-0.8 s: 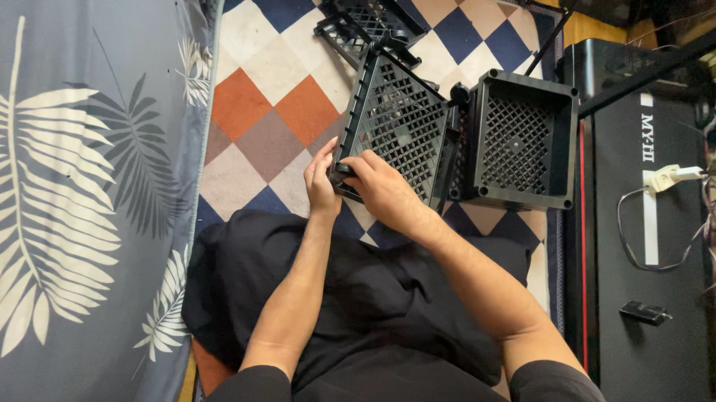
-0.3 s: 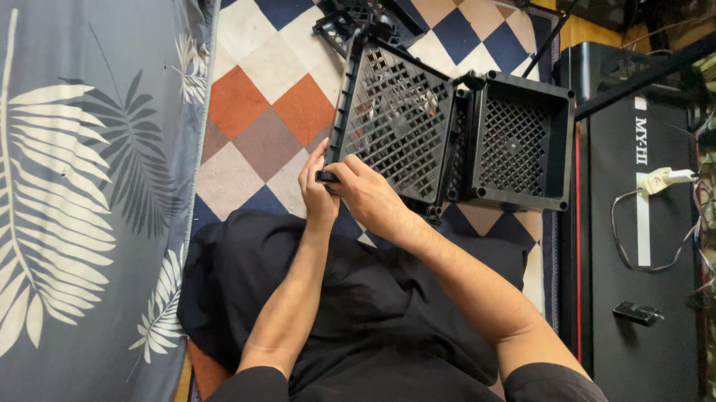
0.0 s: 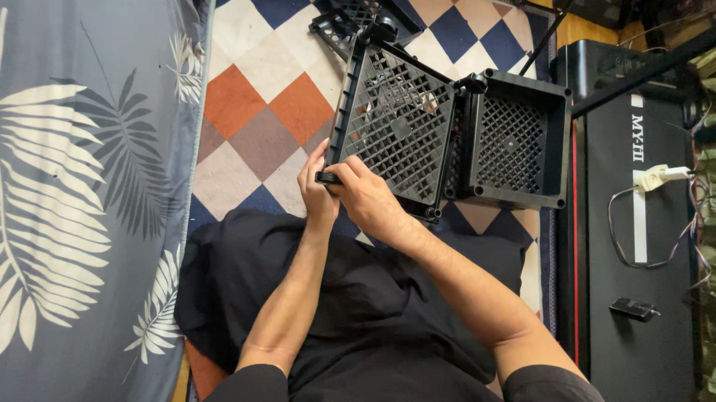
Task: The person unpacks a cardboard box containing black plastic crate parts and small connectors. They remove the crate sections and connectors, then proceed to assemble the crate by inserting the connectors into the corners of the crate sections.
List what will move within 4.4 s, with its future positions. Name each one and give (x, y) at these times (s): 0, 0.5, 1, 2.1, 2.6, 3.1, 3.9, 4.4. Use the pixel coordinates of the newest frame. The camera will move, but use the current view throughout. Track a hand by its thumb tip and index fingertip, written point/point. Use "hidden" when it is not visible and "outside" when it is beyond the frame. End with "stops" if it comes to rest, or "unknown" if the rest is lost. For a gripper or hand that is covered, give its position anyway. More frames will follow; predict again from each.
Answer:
black plastic lattice crate tray: (398, 123) (399, 123) (399, 125) (410, 128) (381, 105) (349, 100) (358, 103) (365, 107)
black caster wheel: (328, 178) (333, 175) (349, 188) (319, 192) (272, 144) (245, 142) (260, 137) (270, 139)
black caster wheel: hidden hidden hidden hidden hidden hidden (404, 203) (382, 203)
left hand: (318, 161)/(330, 142) (322, 158)/(332, 139) (318, 157)/(328, 137) (294, 154)/(324, 135) (327, 157)/(338, 140) (299, 153)/(310, 138) (309, 152)/(317, 153) (302, 156)/(324, 156)
right hand: (333, 191)/(330, 174) (341, 186)/(340, 148) (345, 220)/(358, 188) (452, 175)/(443, 163) (423, 167)/(413, 150) (431, 221)/(433, 198) (400, 214)/(403, 198) (381, 216)/(386, 200)

